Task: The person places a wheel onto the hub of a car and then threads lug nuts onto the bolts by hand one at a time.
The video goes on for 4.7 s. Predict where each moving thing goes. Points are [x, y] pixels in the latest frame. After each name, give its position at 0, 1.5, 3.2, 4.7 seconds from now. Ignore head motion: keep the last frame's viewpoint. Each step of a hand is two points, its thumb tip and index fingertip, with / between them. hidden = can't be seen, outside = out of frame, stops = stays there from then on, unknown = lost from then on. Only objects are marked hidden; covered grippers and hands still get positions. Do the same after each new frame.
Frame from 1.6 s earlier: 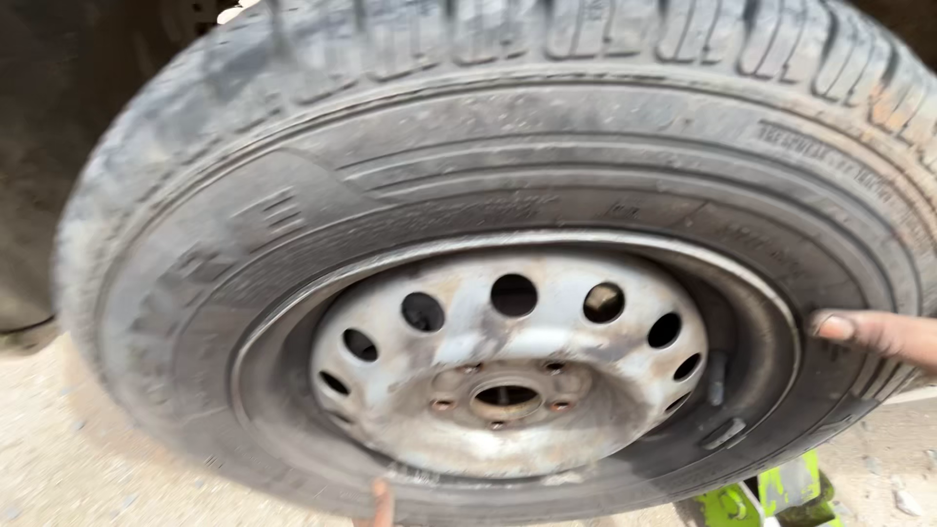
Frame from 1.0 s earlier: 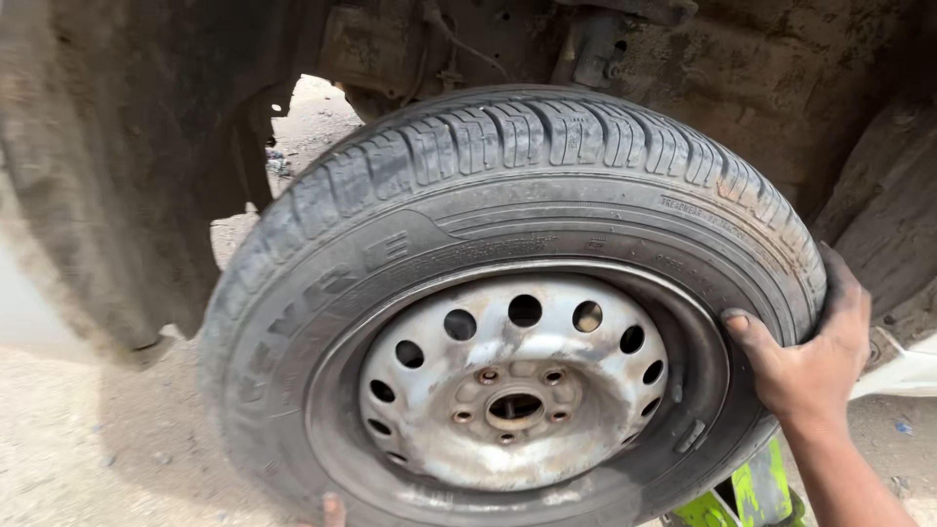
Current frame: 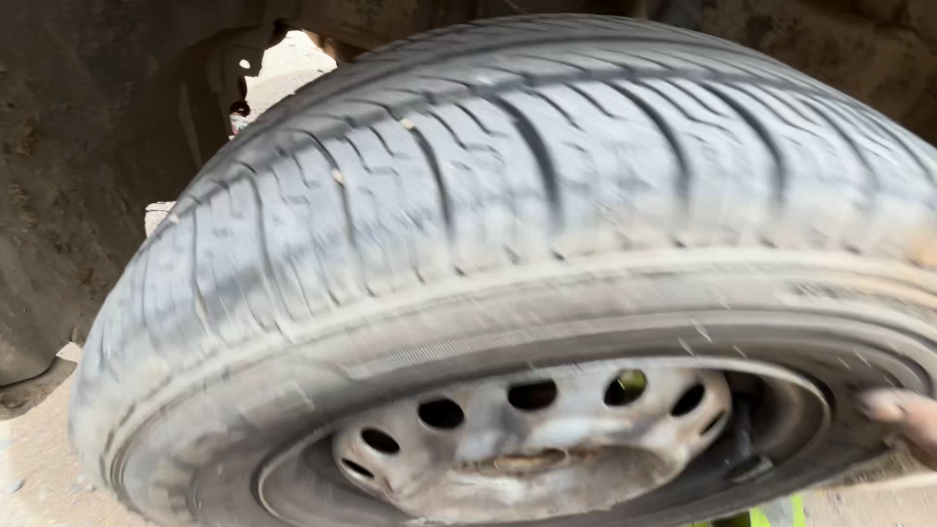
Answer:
car wheel with steel rim: [520, 403] [533, 393] [568, 438] [568, 438]
left hand: [361, 458]/[329, 489] [349, 496]/[347, 509] [512, 499]/[524, 446] [451, 473]/[468, 474]
right hand: [834, 379]/[809, 364] [899, 398]/outside outside [598, 495]/[594, 496]

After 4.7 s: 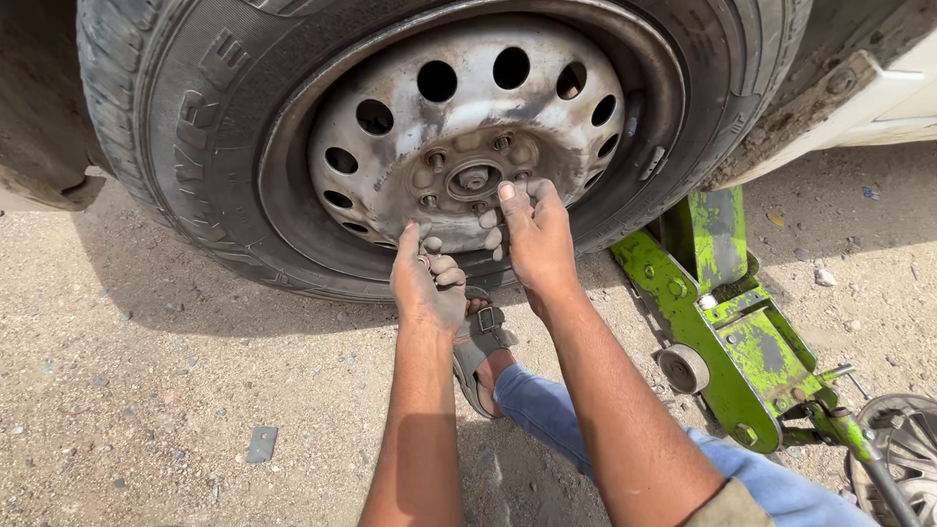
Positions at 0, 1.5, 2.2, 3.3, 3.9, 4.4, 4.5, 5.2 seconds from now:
handful of lug nuts: [426, 262] [422, 239] [440, 274] [438, 280] [439, 284] [443, 284] [448, 284] [438, 290]
metal lug nut: hidden hidden [513, 168] [508, 156] [513, 147] [454, 174] [460, 169] [422, 196]
left hand: [411, 223]/[425, 228] [407, 193]/[418, 195] [425, 232]/[431, 233] [425, 240]/[432, 236] [426, 238]/[432, 238] [428, 239]/[438, 233] [433, 239]/[443, 233] [392, 218]/[417, 209]
right hand: [504, 187]/[505, 197] [494, 185]/[511, 177] [505, 171]/[524, 163] [500, 164]/[516, 169] [516, 153]/[524, 170] [450, 182]/[467, 177] [453, 175]/[472, 173] [443, 198]/[433, 198]

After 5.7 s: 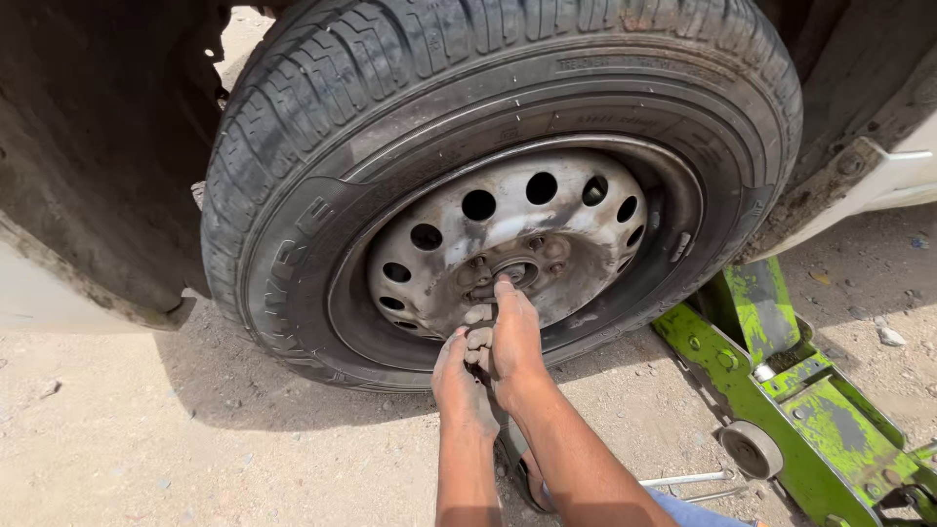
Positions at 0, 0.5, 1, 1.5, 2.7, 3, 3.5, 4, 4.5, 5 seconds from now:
metal lug nut: [495, 280] [462, 272] [472, 279] hidden [525, 319] [515, 305] stops
right hand: [506, 284]/[488, 305] [474, 279]/[460, 296] [499, 268]/[469, 286] [475, 292]/[502, 286] [517, 320]/[531, 310] [511, 311]/[525, 305] [509, 309]/[526, 304] [529, 304]/[525, 303] [536, 301]/[514, 305] [529, 304]/[516, 311]

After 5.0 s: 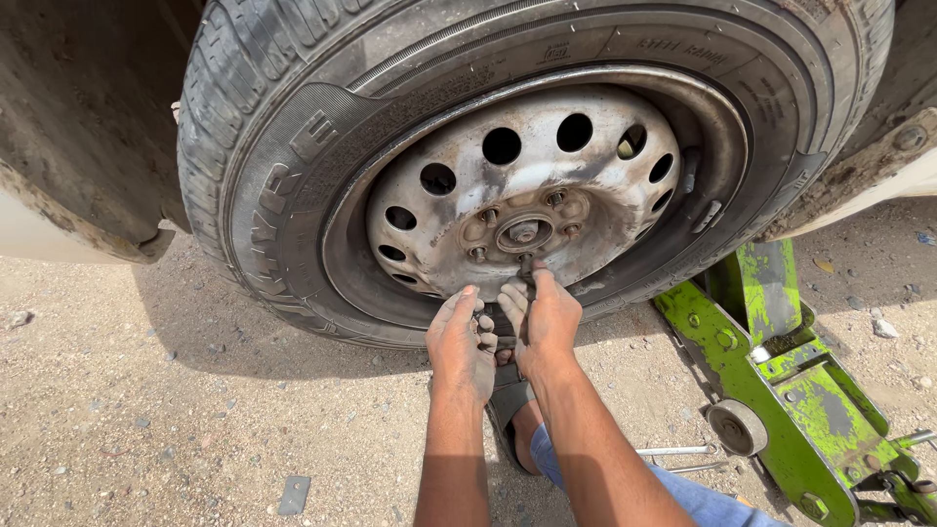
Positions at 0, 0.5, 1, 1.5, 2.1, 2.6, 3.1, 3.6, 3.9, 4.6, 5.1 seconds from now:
metal lug nut: hidden hidden [474, 317] [519, 296] [579, 236] [579, 230] [574, 231] [575, 231] [574, 230] [577, 235] [562, 224]
left hand: [469, 292]/[473, 294] [469, 288]/[474, 288] [443, 285]/[479, 281] stops
right hand: [540, 268]/[525, 274] [557, 276]/[551, 277] [485, 308]/[487, 291] [526, 293]/[520, 282] [571, 241]/[590, 231] [578, 238]/[589, 234] [573, 240]/[584, 239] [573, 239]/[584, 240] [580, 238]/[585, 246] [594, 239]/[588, 230] [553, 229]/[571, 219]

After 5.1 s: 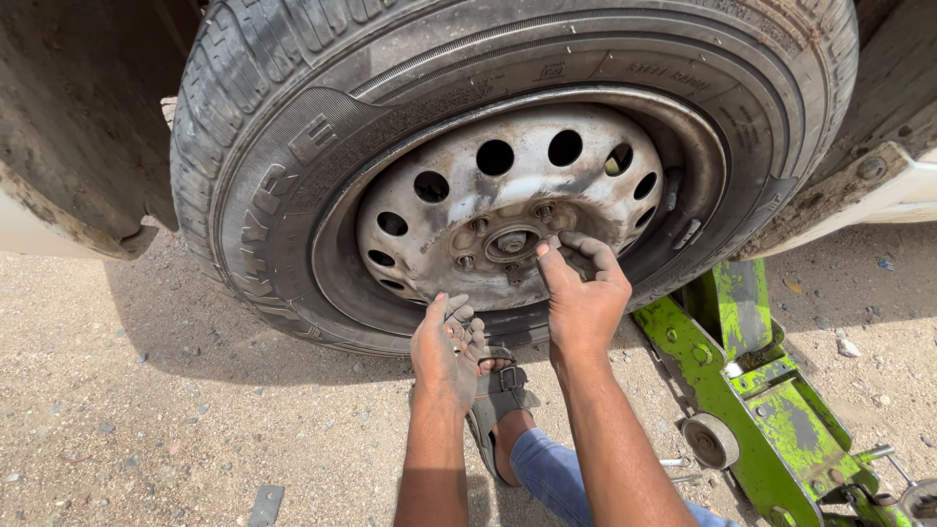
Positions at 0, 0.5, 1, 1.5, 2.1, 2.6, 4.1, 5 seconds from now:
handful of lug nuts: [454, 341] [454, 341] [454, 339] [455, 339] [459, 342] [458, 344] [463, 334] [394, 337]
metal lug nut: [552, 243] [547, 223] stops
metal lug nut: hidden hidden hidden hidden hidden hidden [475, 327] [475, 262]
left hand: [439, 297]/[462, 300] [440, 296]/[465, 297] [439, 295]/[463, 298] [440, 296]/[466, 298] [445, 293]/[468, 296] [444, 293]/[466, 296] [452, 294]/[463, 287] [313, 296]/[379, 269]
right hand: [543, 248]/[560, 239] [538, 232]/[556, 226] [550, 218]/[559, 230] [568, 225]/[551, 219] [554, 211]/[534, 245] [551, 243]/[526, 277] [481, 344]/[484, 322] [467, 268]/[485, 265]

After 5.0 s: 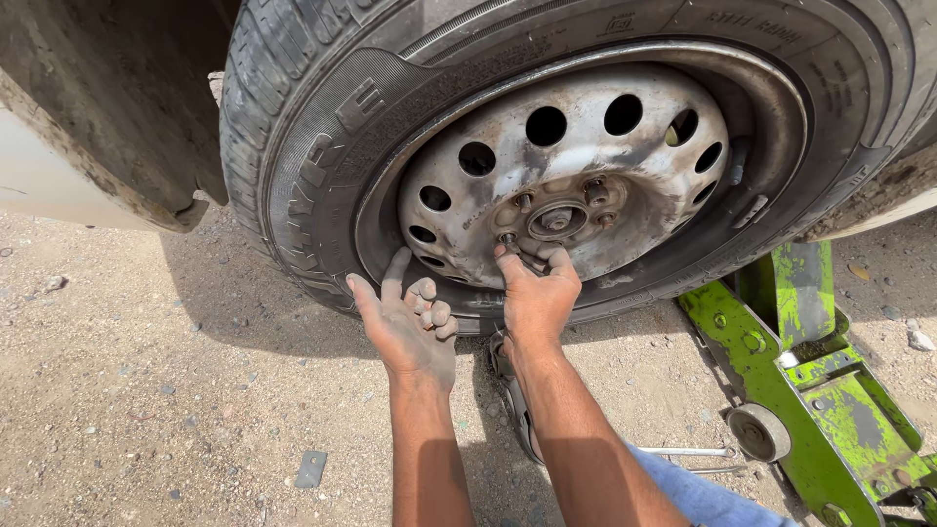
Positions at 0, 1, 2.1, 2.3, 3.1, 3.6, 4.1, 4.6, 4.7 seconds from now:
handful of lug nuts: [426, 319] [454, 330] [503, 330] [542, 350] [529, 378] [530, 392] [486, 380] [479, 371] [471, 366]
left hand: [346, 274]/[412, 250] [319, 301]/[404, 224] [309, 298]/[434, 203] [432, 310]/[517, 243] [535, 291]/[505, 229] [553, 310]/[515, 244] [444, 261]/[502, 272] [442, 240]/[489, 246] [434, 240]/[481, 243]
right hand: [501, 251]/[520, 248] [513, 245]/[510, 248] [512, 248]/[496, 250] [508, 251]/[494, 248] [510, 267]/[499, 255] [528, 263]/[517, 248] [532, 255]/[515, 261] [529, 257]/[504, 267] [520, 243]/[504, 268]

